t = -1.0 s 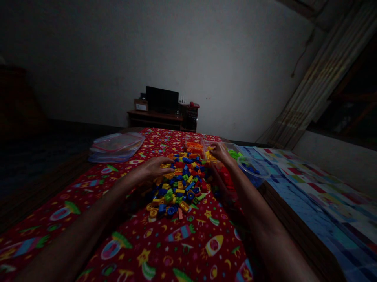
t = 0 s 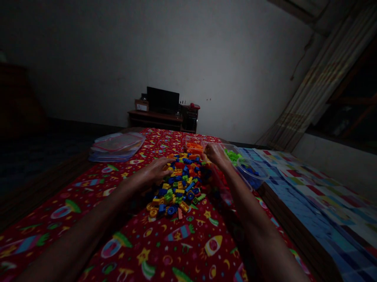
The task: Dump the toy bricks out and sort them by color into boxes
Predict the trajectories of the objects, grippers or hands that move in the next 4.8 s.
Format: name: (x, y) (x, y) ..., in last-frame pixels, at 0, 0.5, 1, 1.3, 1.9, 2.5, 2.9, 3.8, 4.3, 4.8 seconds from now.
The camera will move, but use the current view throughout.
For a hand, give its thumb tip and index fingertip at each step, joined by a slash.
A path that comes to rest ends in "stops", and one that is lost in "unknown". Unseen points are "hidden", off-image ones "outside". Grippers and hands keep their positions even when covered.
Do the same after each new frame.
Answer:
yellow toy brick: hidden hidden hidden hidden (184, 171) (210, 151) hidden hidden hidden hidden
left hand: (171, 171)/(174, 162) (160, 162)/(160, 159) (175, 167)/(175, 163) (183, 166)/(187, 163) (165, 178)/(170, 172) (169, 182)/(175, 177) (173, 174)/(176, 168) (174, 174)/(178, 174) (173, 175)/(177, 175) (171, 175)/(172, 176)
right hand: (206, 153)/(205, 152) (173, 170)/(172, 163) (183, 176)/(179, 174) (195, 168)/(189, 166) (183, 181)/(177, 170) (211, 152)/(212, 148) unknown

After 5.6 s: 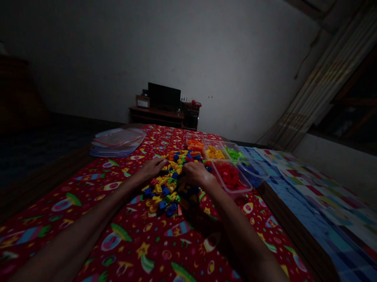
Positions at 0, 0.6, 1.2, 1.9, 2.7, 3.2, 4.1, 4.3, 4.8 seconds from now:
blue toy brick: hidden (185, 165) (245, 158) hidden hidden hidden hidden hidden hidden
blue toy brick: hidden hidden hidden hidden (185, 163) (201, 153) hidden hidden hidden
right hand: (182, 179)/(183, 173) (187, 169)/(186, 167) (244, 158)/(243, 155) (184, 181)/(181, 176) (181, 173)/(180, 163) (200, 160)/(199, 156) (194, 179)/(190, 174) (186, 187)/(182, 185) (183, 184)/(178, 181)

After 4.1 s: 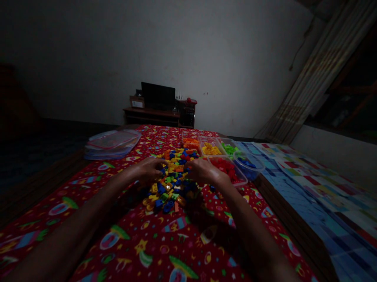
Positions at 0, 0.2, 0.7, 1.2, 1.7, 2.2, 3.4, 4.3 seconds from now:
pile of mixed toy bricks: (173, 182) (173, 182) (173, 182) (173, 182) (173, 182) (173, 182) (181, 175) (177, 172)
blue toy brick: hidden hidden hidden hidden (178, 167) (185, 156) hidden hidden
left hand: (161, 173)/(169, 166) (161, 171)/(168, 166) (163, 177)/(169, 176) (160, 193)/(156, 194) (167, 174)/(172, 164) (178, 163)/(177, 162) (186, 185)/(191, 177) (157, 159)/(159, 159)
right hand: (189, 175)/(185, 171) (182, 185)/(178, 183) (179, 181)/(173, 179) (174, 185)/(170, 186) (179, 172)/(175, 171) (188, 163)/(187, 164) (201, 158)/(200, 161) (143, 209)/(142, 203)

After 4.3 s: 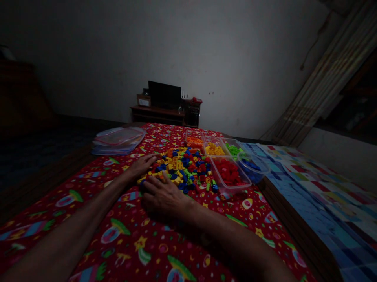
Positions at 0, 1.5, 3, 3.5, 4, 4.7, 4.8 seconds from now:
pile of mixed toy bricks: (180, 171) (177, 178) stops
left hand: (160, 156)/(162, 157) (165, 161)/(169, 160) (165, 161)/(168, 161) (164, 161)/(167, 162) (164, 161)/(167, 162) (170, 169)/(172, 164) (169, 171)/(173, 164)
right hand: (145, 205)/(144, 200) (179, 166)/(177, 162) (216, 144)/(215, 141) unknown

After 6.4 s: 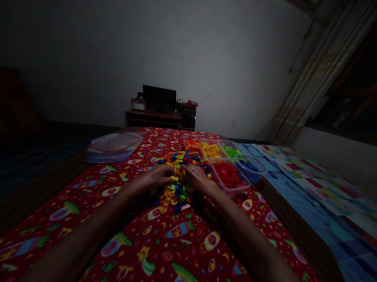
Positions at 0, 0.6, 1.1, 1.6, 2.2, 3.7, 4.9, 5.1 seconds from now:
left hand: (173, 180)/(175, 178) (178, 177)/(172, 180) (177, 177)/(174, 177) (177, 176)/(173, 179) (176, 175)/(174, 176) (176, 164)/(174, 166) (162, 166)/(167, 164) (170, 170)/(175, 169)
right hand: (184, 176)/(181, 172) (193, 166)/(195, 169) (195, 161)/(194, 160) (192, 172)/(190, 173) (201, 166)/(199, 169) (188, 171)/(187, 168) (184, 174)/(180, 171) (185, 177)/(182, 169)

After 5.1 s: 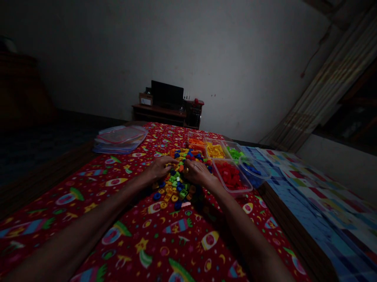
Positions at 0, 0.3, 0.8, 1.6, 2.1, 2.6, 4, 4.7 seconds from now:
yellow toy brick: hidden (181, 167) (182, 168) (209, 149) hidden hidden hidden hidden
left hand: (173, 166)/(178, 165) (175, 167)/(178, 167) (175, 169)/(176, 171) (162, 159)/(167, 160) (165, 163)/(166, 163) (167, 168)/(166, 168) (172, 158)/(172, 158) (168, 169)/(169, 166)
right hand: (187, 174)/(184, 166) (186, 171)/(184, 168) (182, 171)/(180, 166) (204, 151)/(206, 150) (176, 166)/(168, 166) (184, 166)/(179, 163) (190, 160)/(188, 163) (182, 166)/(181, 166)

